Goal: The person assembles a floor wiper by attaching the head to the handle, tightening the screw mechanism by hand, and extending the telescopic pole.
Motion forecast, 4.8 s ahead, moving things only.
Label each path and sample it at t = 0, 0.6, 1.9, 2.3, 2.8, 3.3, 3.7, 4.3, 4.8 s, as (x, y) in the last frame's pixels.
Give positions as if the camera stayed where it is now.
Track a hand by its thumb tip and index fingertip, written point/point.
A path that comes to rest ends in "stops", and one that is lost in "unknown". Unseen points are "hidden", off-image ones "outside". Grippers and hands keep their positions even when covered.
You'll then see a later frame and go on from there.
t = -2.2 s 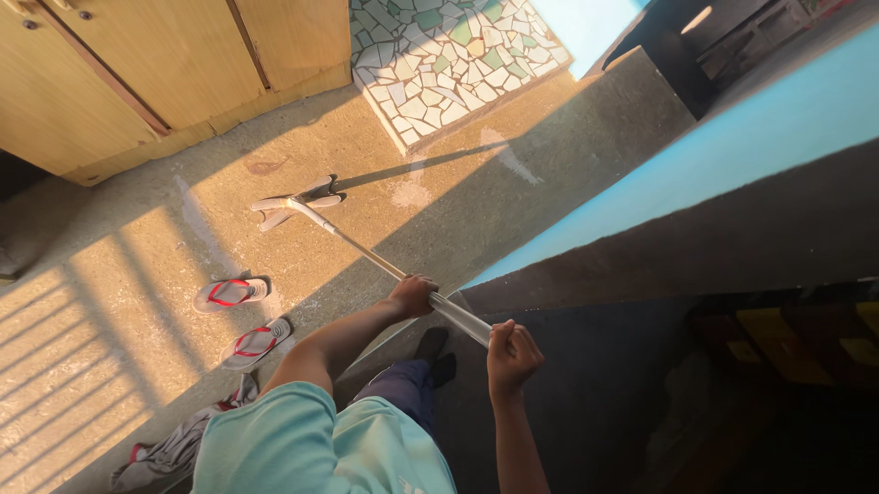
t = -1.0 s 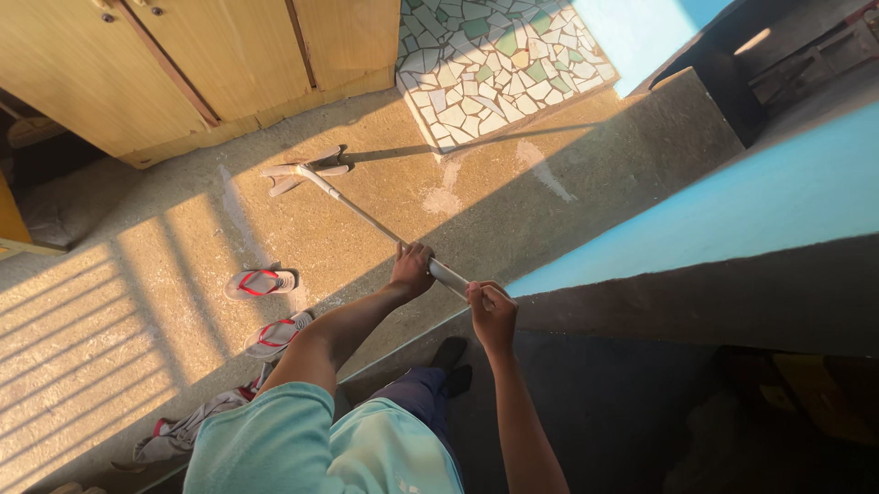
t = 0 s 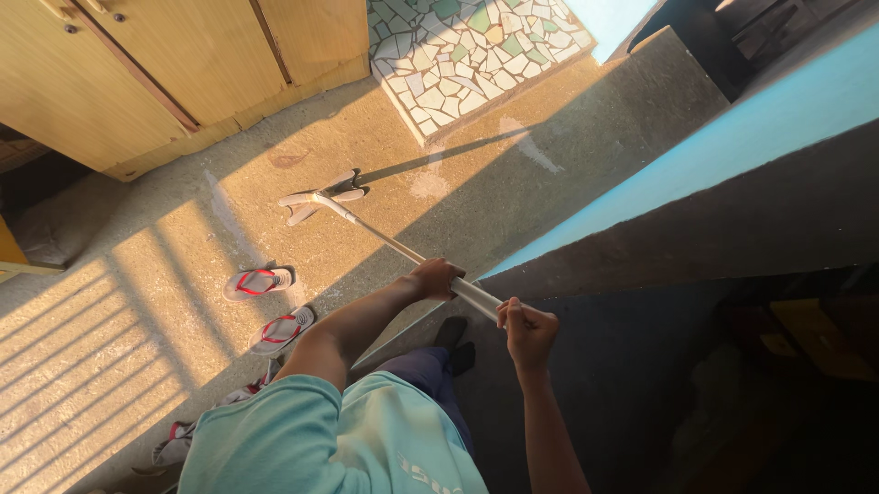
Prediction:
long-handled floor wiper with X-shaped head: (393, 244) (384, 236) (323, 184) (357, 212) (411, 264) (399, 252) (349, 212) (320, 198) (359, 212)
left hand: (454, 292)/(458, 286) (435, 280)/(439, 276) (396, 233)/(381, 230) (424, 248)/(411, 245) (446, 282)/(456, 263) (435, 257)/(409, 252) (388, 225)/(361, 223) (355, 206)/(351, 210) (386, 217)/(386, 224)
right hand: (515, 297)/(498, 320) (492, 283)/(480, 305) (391, 248)/(404, 266) (439, 266)/(454, 284) (502, 295)/(512, 319) (499, 286)/(505, 310) (431, 249)/(440, 270) (373, 238)/(394, 253) (437, 271)/(430, 241)

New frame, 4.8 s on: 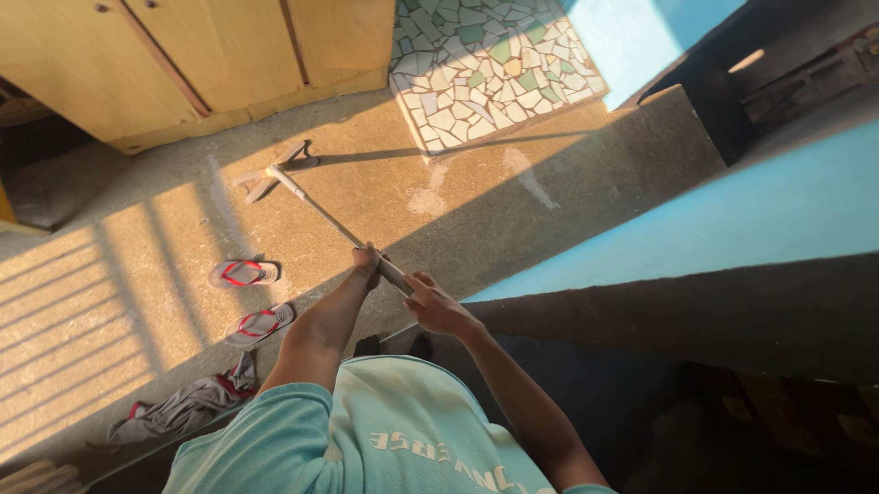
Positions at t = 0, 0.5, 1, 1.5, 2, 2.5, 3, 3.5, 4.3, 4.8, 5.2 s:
long-handled floor wiper with X-shaped head: (343, 231) (398, 232) (389, 219) (371, 191) (404, 219) (410, 234) (361, 212) (332, 222) (356, 244) (281, 222) (289, 227)
left hand: (371, 238)/(370, 244) (440, 248)/(426, 253) (420, 236)/(403, 230) (407, 238)/(393, 205) (455, 261)/(451, 254) (466, 289)/(463, 284) (410, 261)/(411, 252) (381, 262)/(382, 256) (424, 280)/(420, 276) (345, 263)/(345, 258) (353, 278)/(355, 269)
right hand: (406, 301)/(405, 272) (486, 310)/(485, 287) (457, 289)/(464, 273) (419, 247)/(424, 227) (483, 280)/(480, 260) (489, 307)/(495, 284) (423, 283)/(428, 259) (389, 293)/(390, 265) (445, 304)/(439, 279) (355, 288)/(354, 259) (368, 305)/(375, 288)

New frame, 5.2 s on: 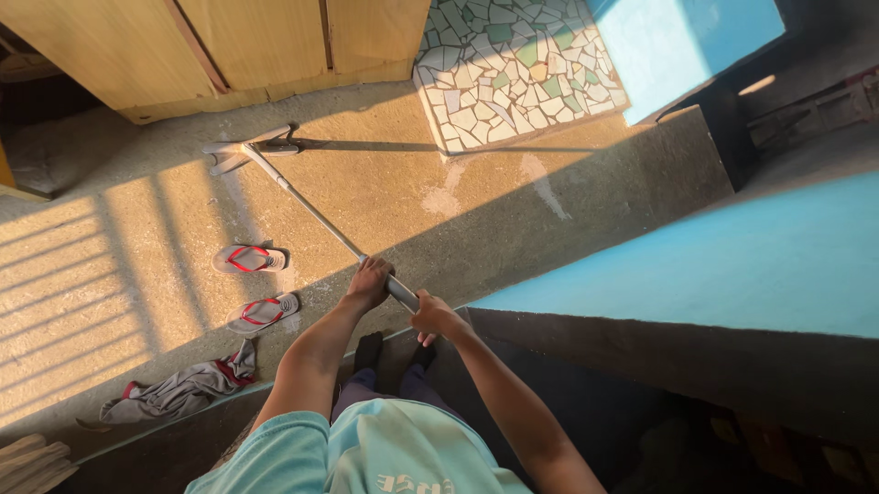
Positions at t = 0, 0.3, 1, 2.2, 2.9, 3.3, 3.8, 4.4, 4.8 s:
long-handled floor wiper with X-shaped head: (331, 229) (355, 244) (445, 330) (395, 223) (384, 238) (413, 298) (449, 329) (390, 242) (374, 232)
left hand: (388, 284)/(391, 275) (404, 301)/(413, 292) (484, 388)/(498, 381) (433, 285)/(440, 278) (418, 294)/(420, 287) (445, 339)/(443, 319) (471, 356)/(479, 352) (416, 286)/(421, 273) (402, 278)/(406, 263)
right hand: (411, 318)/(415, 299) (431, 341)/(439, 316) (517, 437)/(529, 416) (450, 314)/(461, 300) (431, 333)/(443, 315) (484, 395)/(491, 378) (533, 432)/(541, 408) (451, 331)/(462, 306) (429, 322)/(438, 298)

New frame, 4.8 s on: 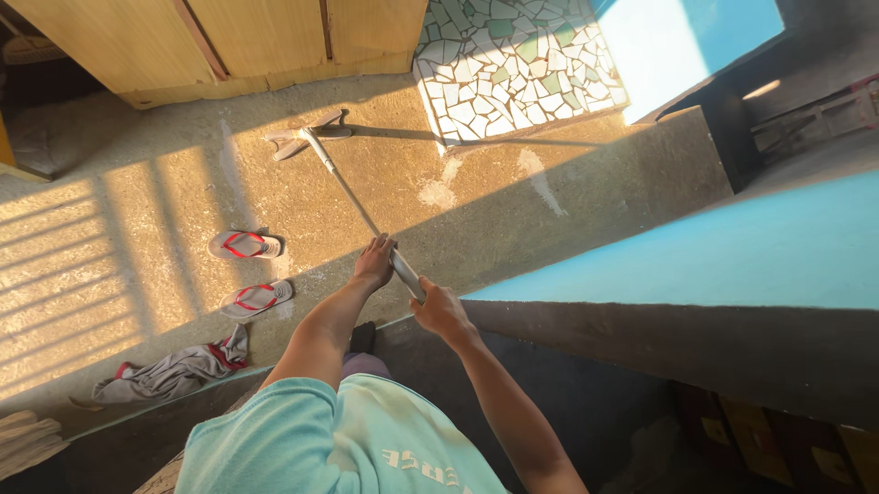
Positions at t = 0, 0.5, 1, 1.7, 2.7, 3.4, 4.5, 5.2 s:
long-handled floor wiper with X-shaped head: (363, 213) (376, 280) (390, 312) (356, 237) (327, 222) (419, 306) (396, 167) (365, 194)
left hand: (392, 261)/(395, 247) (413, 325)/(415, 306) (420, 351)/(424, 336) (392, 281)/(395, 272) (363, 268)/(368, 252) (451, 351)/(459, 335) (432, 231)/(435, 210) (353, 257)/(339, 254)
right hand: (412, 301)/(423, 279) (440, 378)/(451, 346) (457, 419)/(467, 386) (425, 326)/(432, 298) (389, 304)/(400, 280) (484, 411)/(496, 388) (429, 235)/(439, 220) (373, 250)/(361, 217)

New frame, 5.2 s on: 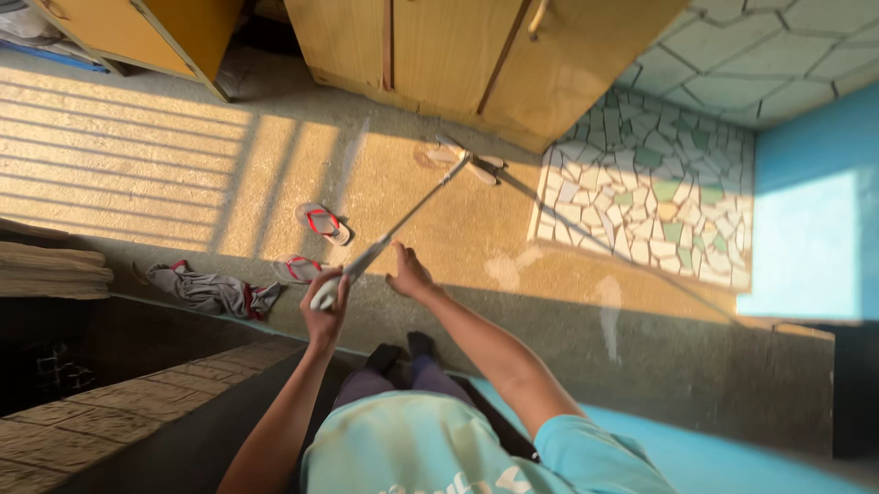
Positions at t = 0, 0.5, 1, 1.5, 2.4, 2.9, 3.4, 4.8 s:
long-handled floor wiper with X-shaped head: (400, 226) (449, 230) (428, 254) (377, 330) (452, 239) (446, 233) (430, 280) (598, 333)
left hand: (348, 275)/(340, 265) (418, 337)/(402, 308) (388, 351)/(384, 345) (289, 459)/(283, 459) (392, 316)/(378, 314) (367, 296)/(347, 288) (323, 289)/(311, 263) (530, 336)/(527, 317)
right hand: (387, 276)/(394, 242) (419, 270)/(428, 263) (395, 298)/(404, 283) (339, 378)/(334, 375) (417, 272)/(414, 269) (401, 263)/(403, 259) (382, 280)/(385, 284) (556, 331)/(558, 326)

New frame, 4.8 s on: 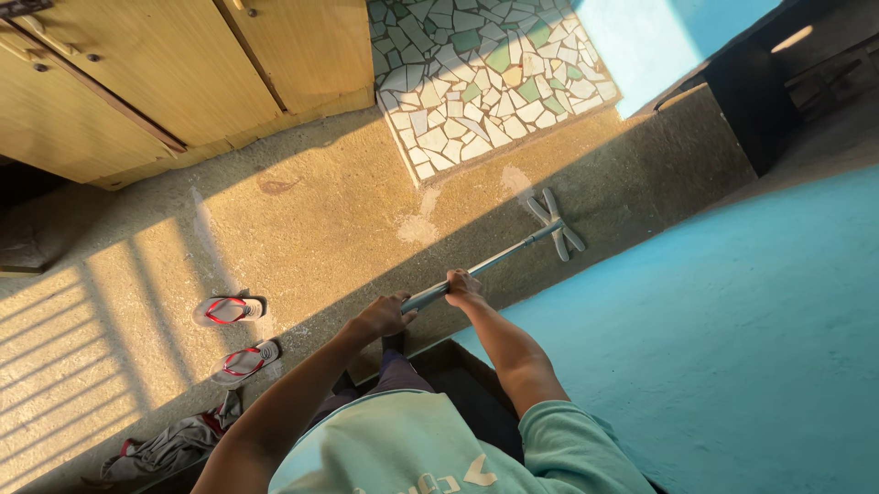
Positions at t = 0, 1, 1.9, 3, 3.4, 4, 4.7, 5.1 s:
long-handled floor wiper with X-shaped head: (478, 269) (377, 319) (469, 294) (369, 306) (374, 317) (412, 298) (417, 311) (419, 309)
left hand: (416, 316)/(408, 298) (293, 370)/(284, 366) (412, 334)/(402, 332) (271, 351)/(261, 348) (277, 372)/(262, 349) (337, 342)/(322, 313) (344, 369)/(334, 339) (344, 364)/(334, 336)
right hand: (448, 289)/(449, 283) (331, 348)/(337, 346) (427, 322)/(430, 314) (318, 328)/(319, 323) (321, 350)/(322, 345) (370, 321)/(369, 312) (376, 337)/(375, 329) (378, 336)/(375, 328)

